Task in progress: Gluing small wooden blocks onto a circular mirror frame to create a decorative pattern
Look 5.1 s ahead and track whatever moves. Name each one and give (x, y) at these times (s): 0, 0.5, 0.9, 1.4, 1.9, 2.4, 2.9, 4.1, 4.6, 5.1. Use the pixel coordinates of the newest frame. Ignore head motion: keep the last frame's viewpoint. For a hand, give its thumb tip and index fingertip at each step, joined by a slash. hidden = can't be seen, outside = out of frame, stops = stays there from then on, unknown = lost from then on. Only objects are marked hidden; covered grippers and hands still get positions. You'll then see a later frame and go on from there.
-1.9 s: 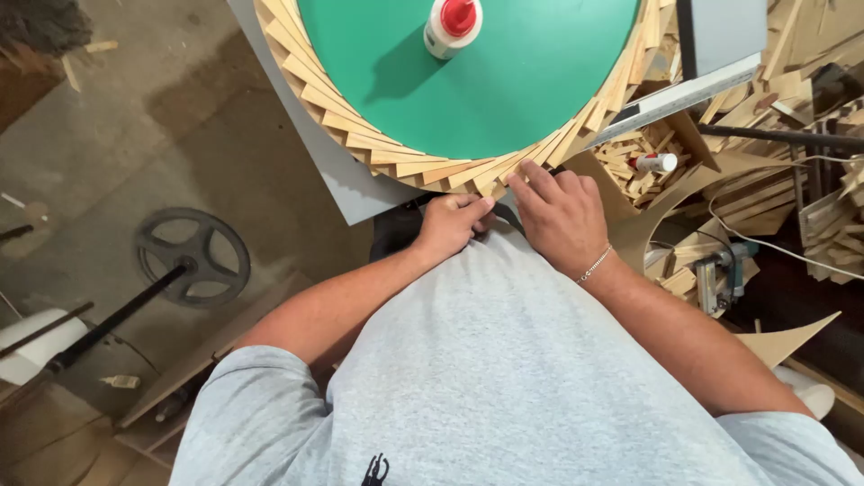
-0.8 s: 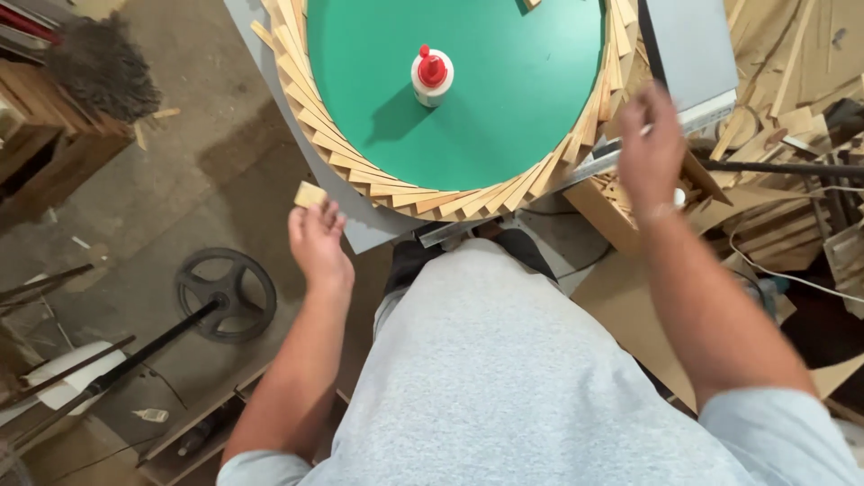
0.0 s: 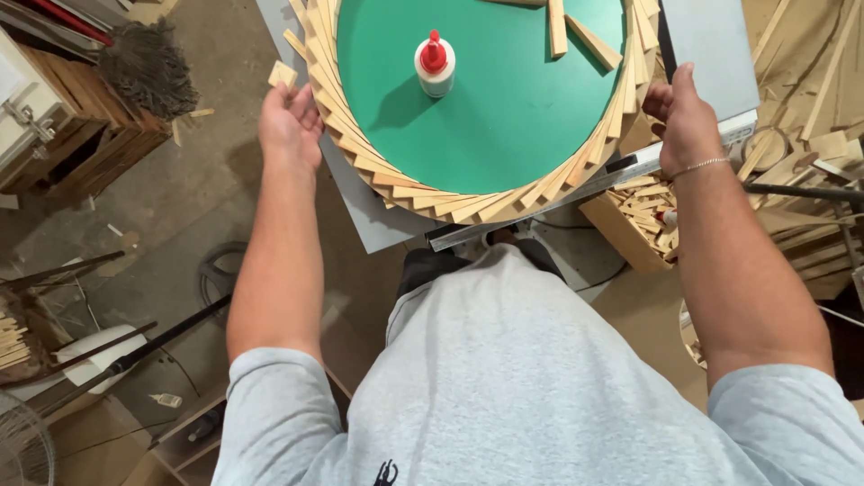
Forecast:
small square wooden block: (282, 76) (397, 210) (439, 226) (450, 220) (447, 218) (447, 217) (447, 217) (465, 227) (469, 221) (470, 220)
round green mirror with wooden slat frame: (478, 84) (468, 114) stops
left hand: (284, 87)/(297, 84) (399, 222)/(397, 233) (434, 236)/(437, 239) (447, 229)/(450, 232) (443, 227)/(445, 232) (444, 225)/(445, 235) (446, 223)/(446, 233) (462, 235)/(465, 241) (465, 229)/(468, 232) (465, 227)/(469, 231)
right hand: (690, 64)/(645, 96) (510, 240)/(509, 219) (462, 248)/(447, 227) (470, 238)/(461, 220) (491, 211)/(496, 197) (500, 198)/(521, 190) (481, 210)/(489, 206) (496, 221)/(492, 203) stops

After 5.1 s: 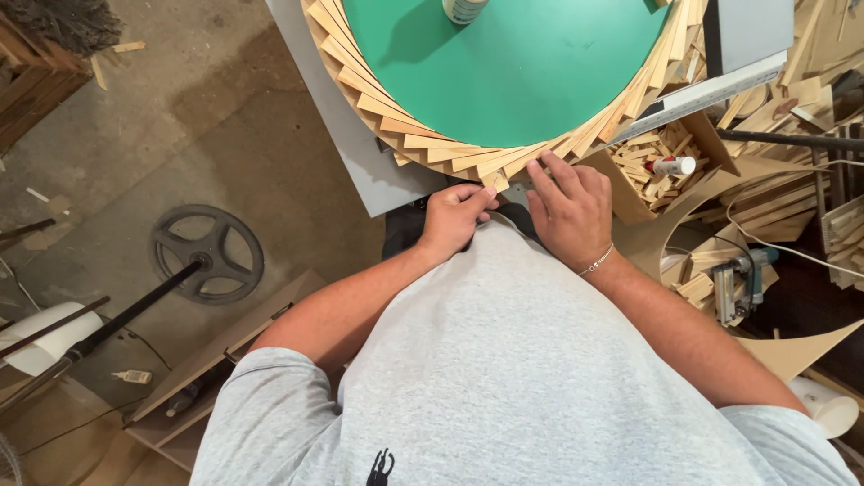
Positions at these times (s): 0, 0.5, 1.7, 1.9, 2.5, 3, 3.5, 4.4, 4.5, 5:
small square wooden block: (495, 182) (495, 183) (496, 180) (496, 180) (495, 180) (496, 181) (495, 182) (375, 177) (336, 153) (300, 80)
round green mirror with wooden slat frame: (502, 58) (502, 58) (502, 58) (502, 58) (502, 58) (502, 58) (502, 58) (502, 58) (502, 58) outside
left hand: (491, 191)/(493, 194) (491, 191)/(494, 195) (495, 189)/(496, 195) (496, 188)/(497, 196) (495, 187)/(496, 198) (495, 187)/(495, 196) (494, 187)/(494, 198) (375, 184)/(382, 190) (334, 160)/(343, 160) (302, 86)/(316, 89)
right hand: (531, 188)/(530, 164) (536, 177)/(543, 153) (519, 167)/(560, 148) (518, 166)/(561, 151) (518, 166)/(561, 155) (524, 191)/(523, 167) (520, 182)/(522, 165) (696, 39)/(733, 9) outside outside

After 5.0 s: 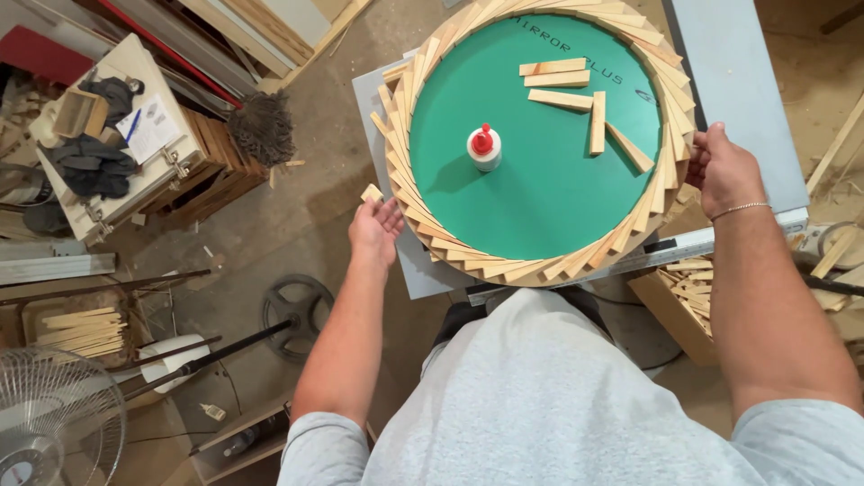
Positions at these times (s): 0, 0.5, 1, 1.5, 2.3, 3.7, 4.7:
small square wooden block: (371, 194) (358, 155) (386, 178) (468, 198) stops
round green mirror with wooden slat frame: (536, 138) (527, 154) (523, 148) stops
left hand: (371, 198)/(382, 201) (356, 160)/(365, 165) (386, 185)/(388, 193) (462, 204)/(453, 203) (441, 278)/(436, 258) (452, 185)/(409, 143) (439, 145)/(401, 101)
right hand: (717, 123)/(683, 137) (695, 182)/(700, 214) (523, 287)/(526, 254) (530, 285)/(534, 252) (525, 293)/(530, 279) (495, 253)/(499, 206) (506, 219)/(514, 193)

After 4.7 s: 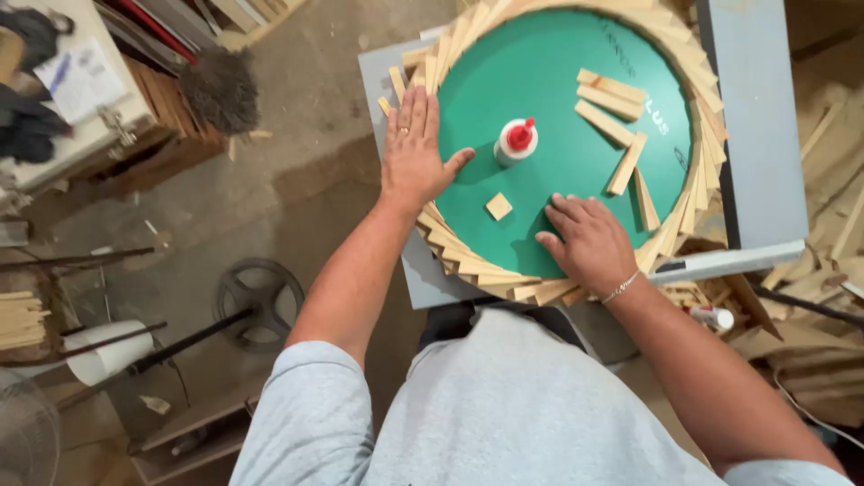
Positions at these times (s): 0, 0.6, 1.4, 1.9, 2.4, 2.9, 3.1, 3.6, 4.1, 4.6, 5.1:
white glue bottle with red nozzle: (516, 142) (516, 142) (516, 142) (512, 141) (607, 213) (665, 328) (749, 322) (848, 379) (800, 436) (811, 438) (795, 451)
tapered wooden slat: (506, 279) (506, 279) (506, 279) (506, 279) (519, 278) (536, 277) (546, 285) (569, 286) (614, 317) stops
left hand: (472, 149)/(431, 94) (500, 76)/(490, 10) (473, 75)/(447, 20) (463, 302)/(451, 310) (519, 310)/(515, 301) (535, 301)/(531, 297) (531, 304)/(532, 307) (577, 325)/(577, 301) (617, 362)/(620, 328) (620, 360)/(625, 331) (619, 354)/(625, 326)
right hand: (539, 236)/(548, 208) (539, 237)/(549, 205) (539, 234)/(546, 206) (491, 183)/(529, 124) (582, 222)/(596, 205) (658, 348)/(689, 324) (729, 347)/(759, 318) (773, 381)/(803, 342) (718, 446)/(773, 383) (729, 440)/(789, 388) (716, 449)/(774, 403)

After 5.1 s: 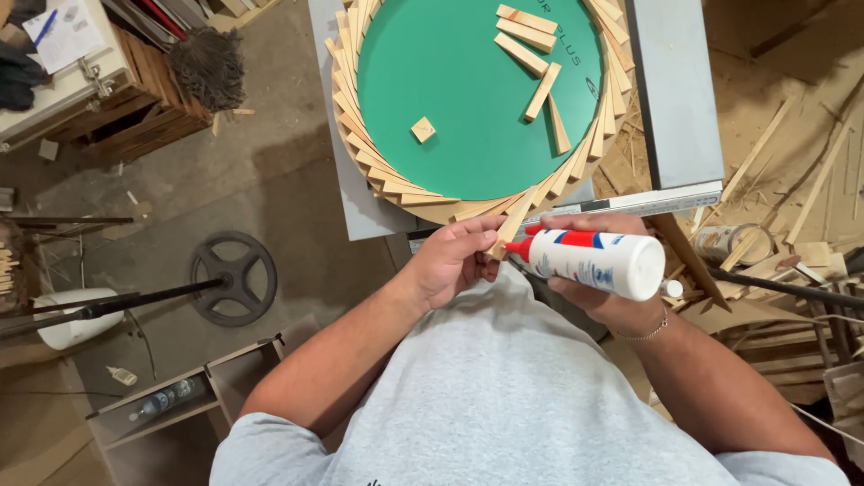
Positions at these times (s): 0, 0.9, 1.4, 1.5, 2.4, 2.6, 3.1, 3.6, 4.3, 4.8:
small square wooden block: (423, 130) (423, 130) (423, 130) (423, 130) (423, 130) (423, 130) (426, 128) (395, 201) (402, 207) (407, 207)
white glue bottle with red nozzle: (591, 259) (528, 223) (496, 120) (480, 111) (465, 106) stops
tapered wooden slat: (513, 223) (452, 187) (387, 179) (389, 186) (404, 160) (408, 170) (408, 173) (406, 170) (371, 152) (369, 142)
left hand: (494, 236)/(508, 220) (447, 207)/(470, 195) (391, 208)/(394, 195) (387, 219)/(391, 213) (411, 188)/(409, 196) (409, 170)/(402, 150) (428, 144)/(411, 120) (387, 213)/(390, 189) (408, 219)/(387, 205) (410, 221)/(393, 203)
right hand: (542, 282)/(582, 225) (488, 241)/(527, 191) (464, 140)/(510, 136) (462, 128)/(498, 118) (454, 196)/(466, 186) (453, 196)/(463, 187) (447, 198)/(464, 199) (449, 197)/(466, 196) (428, 198)/(437, 197) (416, 216)/(416, 201)

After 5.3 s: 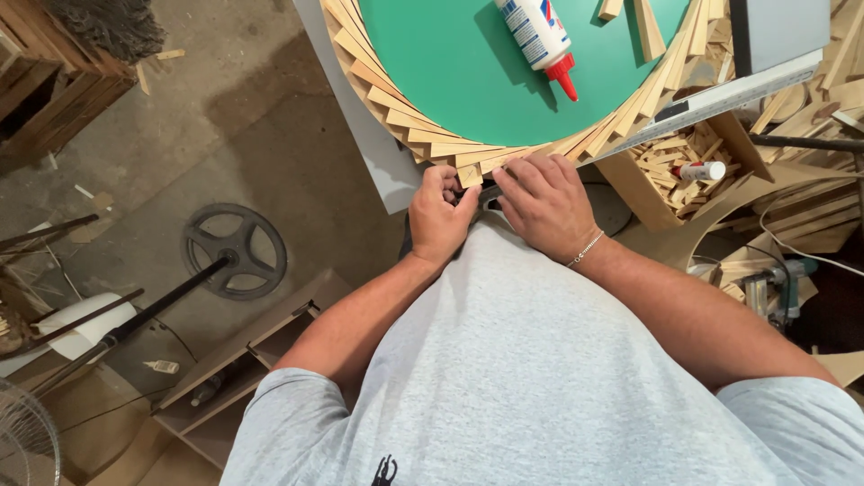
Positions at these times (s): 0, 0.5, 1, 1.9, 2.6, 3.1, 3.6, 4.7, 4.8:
small square wooden block: (470, 175) (469, 174) (460, 179) hidden (487, 93) stops
white glue bottle with red nozzle: (537, 31) (537, 31) (537, 31) (536, 20) (721, 12) (680, 211) (639, 259) (558, 27) (557, 15)
tapered wooden slat: (506, 158) (509, 157) (517, 167) (481, 184) stops
tapered wooden slat: (554, 163) (554, 163) (554, 163) (554, 163) (567, 151) (539, 145) (540, 172) (470, 172) (470, 173)
left hand: (478, 192)/(453, 176) (469, 184)/(452, 173) (459, 188)/(446, 178) (521, 122)/(502, 125) (544, 164)/(547, 166) (516, 164)/(517, 155) (512, 184)/(524, 173) (464, 199)/(465, 184) (464, 201)/(465, 186)
right hand: (500, 194)/(495, 173) (501, 194)/(496, 173) (504, 191)/(497, 174) (517, 59)/outside (701, 16)/outside (656, 228)/(717, 176) (593, 282)/(687, 220) (550, 45)/(551, 23) (552, 45)/(547, 21)

